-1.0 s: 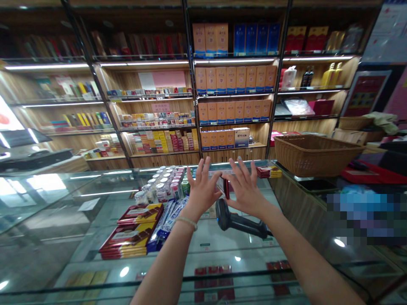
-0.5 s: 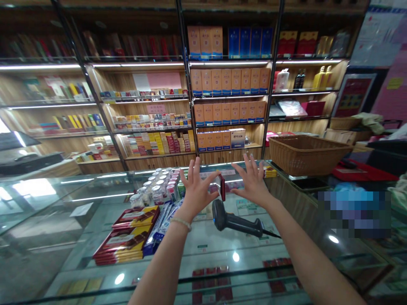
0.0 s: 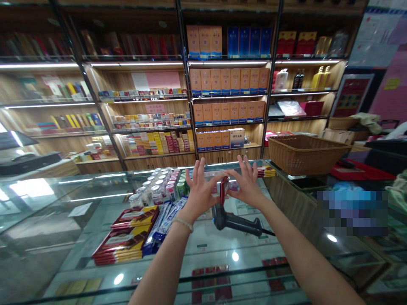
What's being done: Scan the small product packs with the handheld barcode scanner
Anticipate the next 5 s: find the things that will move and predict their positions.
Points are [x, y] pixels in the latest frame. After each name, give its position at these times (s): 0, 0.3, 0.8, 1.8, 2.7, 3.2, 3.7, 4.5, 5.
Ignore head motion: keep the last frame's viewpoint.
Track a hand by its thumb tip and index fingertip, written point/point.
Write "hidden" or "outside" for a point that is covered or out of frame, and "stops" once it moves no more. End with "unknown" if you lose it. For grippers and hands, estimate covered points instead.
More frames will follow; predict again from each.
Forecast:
red and yellow chocolate bar: [223, 190] [218, 182] [224, 178] [223, 179] [222, 177] [237, 168] [254, 166] [266, 164] [263, 159]
left hand: [225, 193]/[223, 176] [222, 193]/[218, 173] [216, 189]/[205, 164] [210, 189]/[206, 172] unknown
right hand: [227, 188]/[226, 173] [227, 187]/[227, 170] [233, 186]/[235, 171] [232, 187]/[233, 170] [234, 182]/[236, 167] [248, 175]/[250, 160] [265, 173]/[265, 160] [277, 171]/[276, 159] [272, 165]/[271, 155]

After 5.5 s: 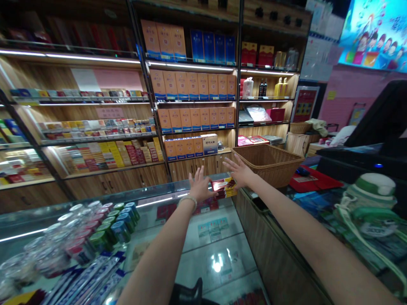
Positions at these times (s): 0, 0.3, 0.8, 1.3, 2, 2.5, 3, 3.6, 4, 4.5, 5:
left hand: [217, 194]/[211, 183] [218, 195]/[211, 185] [218, 194]/[211, 187] [218, 198]/[214, 182] [221, 201]/[217, 191] [222, 201]/[218, 191] [218, 204]/[215, 186] [192, 207]/[189, 186] [164, 222]/[162, 198] [137, 250]/[135, 222] [124, 274]/[121, 242]
right hand: [234, 188]/[230, 176] [235, 189]/[230, 179] [234, 190]/[233, 183] [231, 194]/[228, 181] [230, 198]/[234, 186] [231, 196]/[235, 184] [228, 199]/[228, 184] [206, 206]/[205, 188] [178, 222]/[177, 202] [153, 252]/[160, 222] [146, 273]/[153, 240]

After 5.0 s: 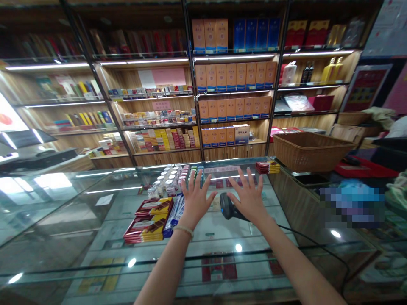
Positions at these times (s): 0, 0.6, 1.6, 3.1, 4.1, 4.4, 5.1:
red and yellow chocolate bar: [155, 205] [155, 205] [155, 205] [155, 205] [158, 201] [165, 194] [194, 182]
left hand: [215, 192]/[210, 176] [210, 192]/[205, 176] [157, 205]/[154, 187] [146, 221]/[147, 201] [147, 211]/[141, 196] [155, 205]/[148, 189] [186, 194]/[179, 176]
right hand: [227, 193]/[229, 178] [223, 196]/[225, 181] [178, 211]/[185, 192] [159, 218]/[170, 200] [167, 207]/[172, 190] [175, 202]/[177, 183] [205, 190]/[206, 172]

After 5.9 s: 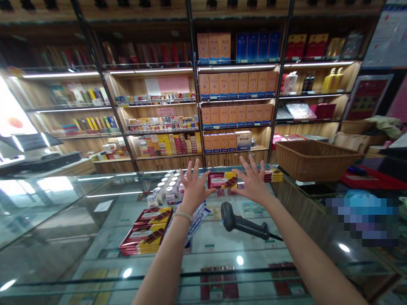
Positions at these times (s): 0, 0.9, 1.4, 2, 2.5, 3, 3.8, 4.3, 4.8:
red and yellow chocolate bar: [223, 180] [225, 188] [225, 191] [224, 190] [231, 195] [224, 187] [226, 186] [224, 186] [222, 186]
left hand: [214, 188]/[209, 173] [223, 198]/[222, 178] [224, 194]/[223, 181] [223, 194]/[221, 178] [232, 198]/[230, 181] [227, 198]/[215, 172] [221, 197]/[218, 178] stops
right hand: [232, 188]/[233, 172] [231, 196]/[234, 178] [225, 200]/[229, 182] [238, 189]/[238, 171] [232, 195]/[230, 178] [232, 193]/[235, 177] [235, 193]/[236, 177] [234, 194]/[235, 176] [231, 213]/[232, 188]

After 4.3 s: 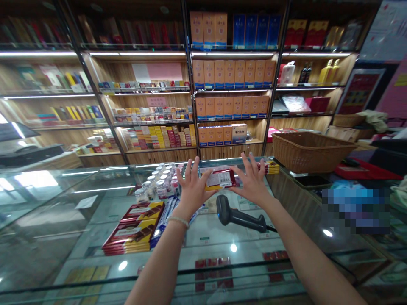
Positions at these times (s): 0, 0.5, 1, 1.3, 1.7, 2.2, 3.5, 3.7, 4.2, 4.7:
black handheld barcode scanner: [239, 218] [239, 218] [239, 218] [234, 215] [246, 199] [247, 206] [237, 211] [237, 215] [240, 218] [240, 218]
right hand: [229, 187]/[231, 168] [226, 208]/[228, 181] [229, 227]/[233, 204] [235, 221]/[234, 211] [245, 206]/[243, 197] [244, 215]/[242, 201] [237, 218]/[238, 209] [236, 221]/[236, 211] [236, 213]/[234, 189] [230, 187]/[230, 165]

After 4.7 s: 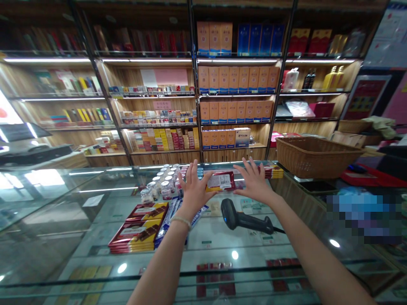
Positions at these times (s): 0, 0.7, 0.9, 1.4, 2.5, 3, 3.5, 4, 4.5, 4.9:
red and yellow chocolate bar: [219, 181] [223, 180] [224, 179] [222, 182] [226, 183] [225, 181] [229, 180] [227, 179] [242, 177] [261, 175]
left hand: [216, 191]/[213, 174] [218, 191]/[213, 170] [220, 189]/[214, 171] [227, 189]/[221, 181] [216, 183]/[217, 187] [215, 181]/[215, 186] [221, 192]/[214, 169] [215, 190]/[214, 172] [231, 188]/[229, 172] [250, 185]/[248, 169]
right hand: [234, 189]/[234, 168] [234, 189]/[235, 172] [234, 188]/[236, 172] [227, 191]/[229, 174] [227, 190]/[230, 172] [234, 189]/[236, 174] [238, 188]/[239, 173] [238, 187]/[238, 171] [254, 186]/[252, 170] [273, 184]/[271, 166]

